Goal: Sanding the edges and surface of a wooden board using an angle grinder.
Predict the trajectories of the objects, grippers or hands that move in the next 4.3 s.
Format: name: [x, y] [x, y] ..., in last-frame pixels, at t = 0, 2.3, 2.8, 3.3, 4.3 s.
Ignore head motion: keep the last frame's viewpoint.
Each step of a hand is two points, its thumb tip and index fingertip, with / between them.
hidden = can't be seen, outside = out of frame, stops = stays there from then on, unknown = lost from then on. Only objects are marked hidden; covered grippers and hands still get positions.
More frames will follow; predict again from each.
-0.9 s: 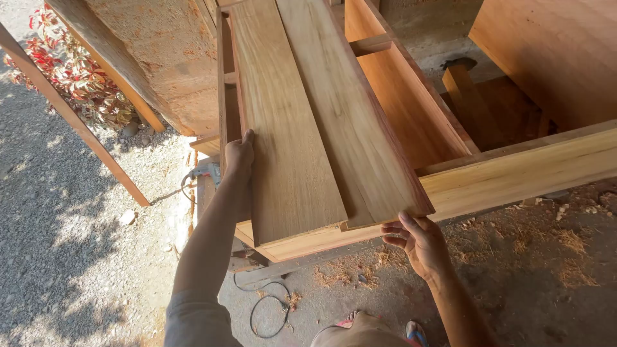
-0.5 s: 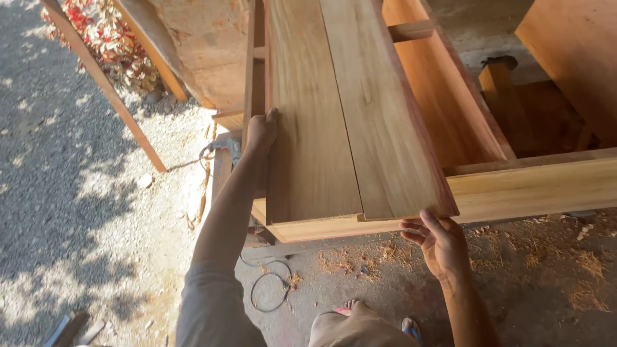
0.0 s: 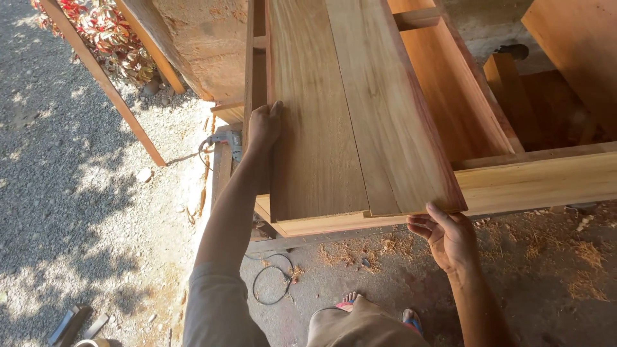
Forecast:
long wooden board with reddish edge: [310, 94] [505, 56] hidden hidden outside
left hand: [279, 102]/[276, 116] [436, 69]/[444, 70] unknown
right hand: [434, 206]/[428, 211] outside outside outside outside

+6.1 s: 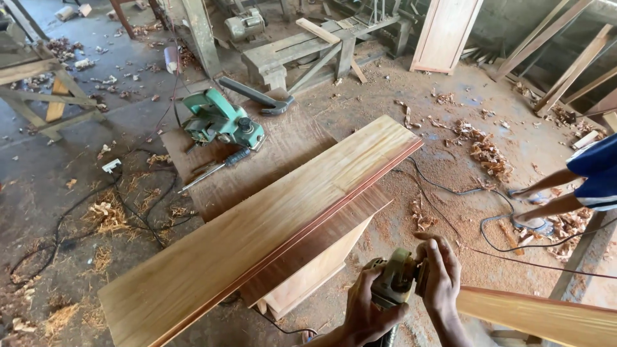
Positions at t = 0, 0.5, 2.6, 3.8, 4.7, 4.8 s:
long wooden board with reddish edge: [268, 231] [268, 231] [268, 231] [268, 231] [276, 213] [280, 213]
green angle grinder with sanding disc: [390, 299] [374, 298] [398, 251] [274, 257] [280, 263] [275, 264]
left hand: [404, 305]/[383, 267] [399, 296]/[377, 258] [414, 261]/[369, 230] [202, 283]/[157, 289] [201, 299]/[240, 288] [205, 302]/[246, 294]
right hand: [437, 243]/[422, 233] [421, 268]/[432, 238] [468, 207]/[462, 189] [353, 269]/[357, 238] [356, 279]/[365, 231] [355, 279]/[361, 232]

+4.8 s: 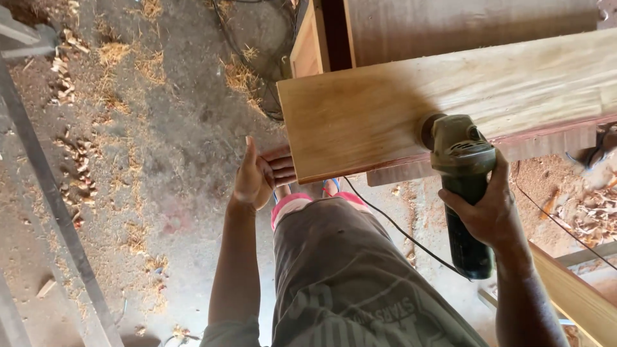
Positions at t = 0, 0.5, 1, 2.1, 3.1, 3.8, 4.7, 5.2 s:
long wooden board with reddish edge: [487, 96] [490, 96] [485, 93] [496, 108] [547, 93] [538, 97] [516, 108] [523, 107]
green angle grinder with sanding disc: [464, 188] [444, 195] [403, 204] [382, 201] [507, 188] [560, 167] [423, 196] [400, 194]
left hand: [246, 139]/[293, 147] [269, 148]/[318, 159] [288, 145]/[336, 157] [301, 159]/[343, 172] [271, 179]/[275, 169] [246, 184]/[271, 175] [288, 176]/[337, 178] [292, 175]/[345, 179]
right hand: [442, 194]/[488, 147] [423, 205]/[460, 151] [387, 220]/[423, 154] [367, 216]/[401, 152] [483, 193]/[536, 145] [539, 166]/[597, 130] [406, 211]/[446, 147] [383, 215]/[417, 149]

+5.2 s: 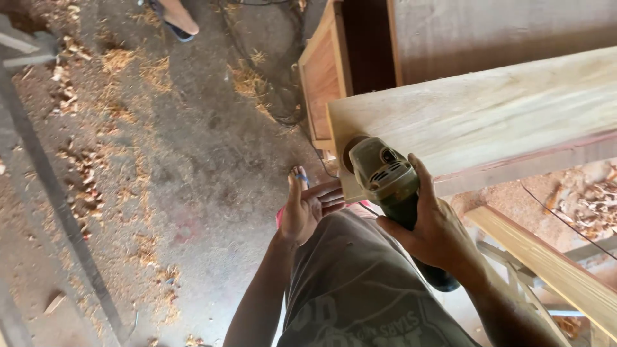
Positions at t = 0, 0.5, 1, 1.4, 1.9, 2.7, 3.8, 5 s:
long wooden board with reddish edge: [530, 114] [514, 117] [483, 125] [496, 128] [514, 126] [520, 130] [543, 130] [493, 131]
green angle grinder with sanding disc: [400, 200] [462, 197] [533, 189] [550, 178] [475, 187] [431, 190] [401, 179] [547, 139]
left hand: [290, 177]/[343, 182] [295, 188]/[318, 184] [269, 193]/[281, 191] [254, 190]/[282, 188] [277, 185]/[325, 187] [295, 186]/[345, 192] [311, 185]/[359, 197] [291, 192]/[296, 189]
right hand: [382, 222]/[418, 154] [442, 208]/[486, 148] [508, 196]/[563, 146] [526, 177]/[585, 134] [452, 197]/[494, 137] [413, 207]/[448, 141] [384, 196]/[417, 123] [522, 143]/[579, 90]

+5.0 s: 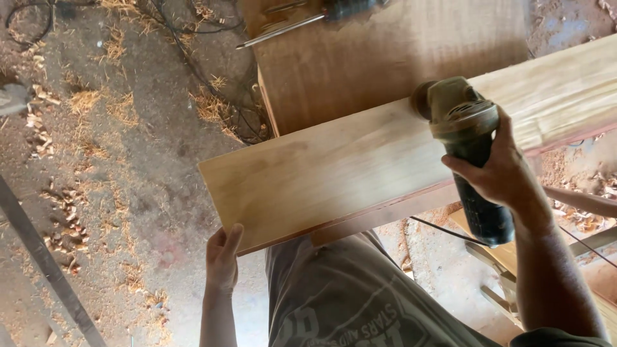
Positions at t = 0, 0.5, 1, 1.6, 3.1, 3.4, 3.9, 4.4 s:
long wooden board with reddish edge: [429, 145] [423, 144] [420, 149] [419, 156] [425, 153] [416, 149] [444, 130] [415, 142]
green angle grinder with sanding disc: [469, 154] [532, 133] [529, 154] [423, 196] [415, 195] [368, 219] [312, 225] [439, 189]
left hand: [238, 230]/[246, 224] [214, 232]/[223, 225] [208, 230]/[223, 220] [207, 231]/[246, 223] [219, 224]/[278, 214] [219, 219]/[278, 211] [206, 223]/[261, 213] [216, 240]/[241, 216]
right hand: [447, 160]/[493, 103] [511, 137]/[563, 92] [508, 153]/[565, 117] [401, 203]/[452, 152] [396, 201]/[437, 153] [350, 230]/[383, 172] [300, 250]/[321, 180] [416, 192]/[462, 143]

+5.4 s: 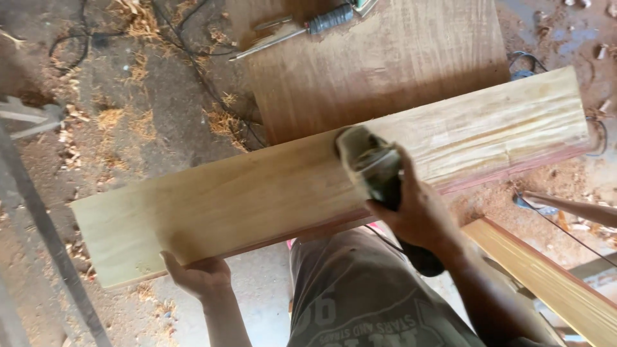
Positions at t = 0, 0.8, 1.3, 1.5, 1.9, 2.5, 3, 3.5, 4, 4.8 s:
long wooden board with reddish edge: [342, 178] [291, 202] [291, 202] [298, 198] [298, 198] [331, 185] [331, 178] [328, 176] [288, 180] [288, 180]
green angle grinder with sanding disc: [386, 190] [472, 183] [551, 165] [568, 164] [568, 186] [474, 196] [372, 207] [330, 226] [419, 223] [548, 186]
left hand: [160, 253]/[167, 232] [140, 259]/[153, 231] [147, 251]/[150, 215] [152, 250]/[156, 213] [141, 255]/[146, 221] [130, 276]/[144, 238] [146, 259]/[160, 236] [159, 255]/[174, 231] [236, 268]/[239, 271] [546, 175]/[548, 179]
right hand: [372, 203]/[404, 143] [450, 190]/[498, 135] [524, 166]/[582, 122] [542, 163]/[599, 121] [543, 182]/[601, 149] [451, 200]/[502, 149] [354, 219]/[390, 159] [322, 255]/[343, 186] [402, 235]/[441, 175] [529, 186]/[579, 144]

